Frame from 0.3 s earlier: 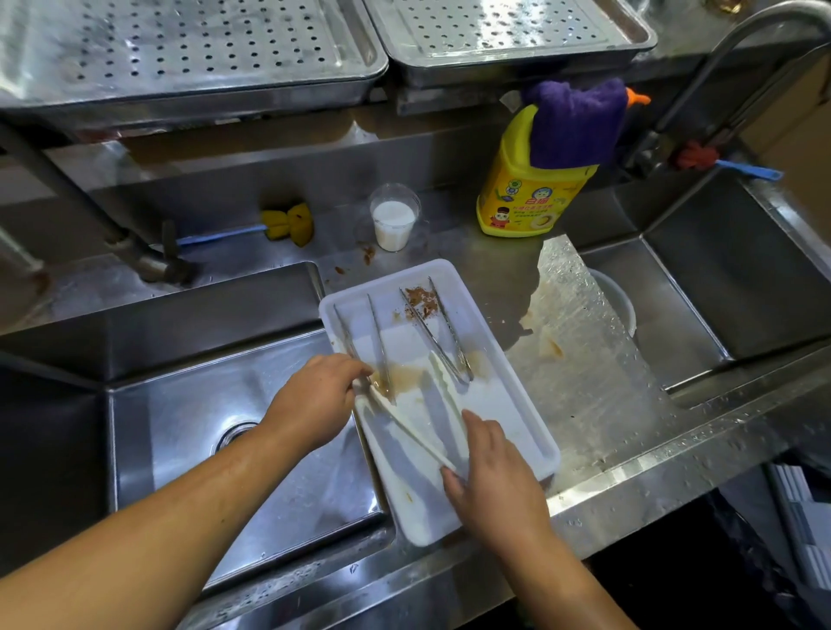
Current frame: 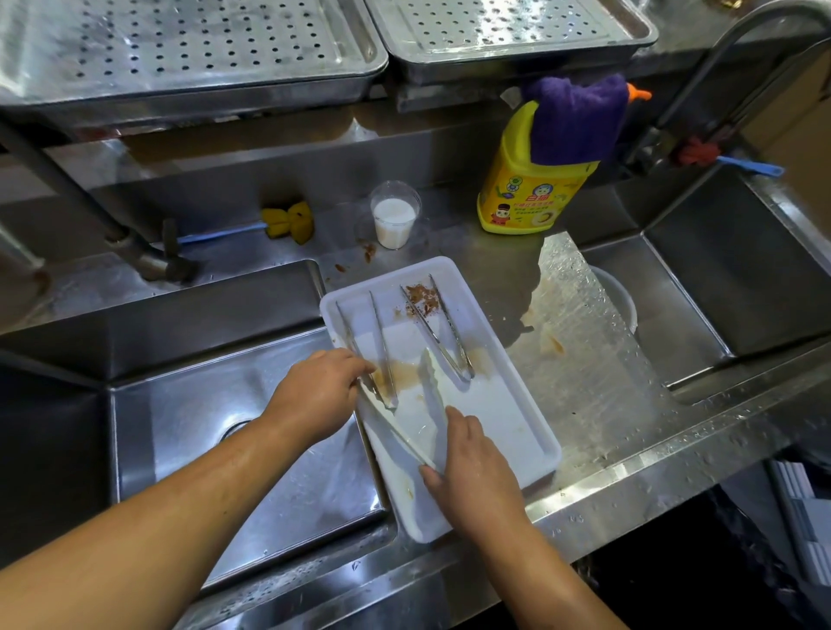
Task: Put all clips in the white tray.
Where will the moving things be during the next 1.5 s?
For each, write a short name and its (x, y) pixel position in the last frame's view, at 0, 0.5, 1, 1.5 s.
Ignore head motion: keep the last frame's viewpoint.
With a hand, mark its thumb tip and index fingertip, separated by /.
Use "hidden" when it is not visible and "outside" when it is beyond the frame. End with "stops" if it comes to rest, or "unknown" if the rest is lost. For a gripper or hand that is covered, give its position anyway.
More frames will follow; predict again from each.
left hand: (348, 376)/(372, 368) (351, 373)/(371, 350) stops
right hand: (418, 459)/(450, 403) (462, 377)/(479, 363) (472, 352)/(486, 354) (472, 355)/(488, 357)

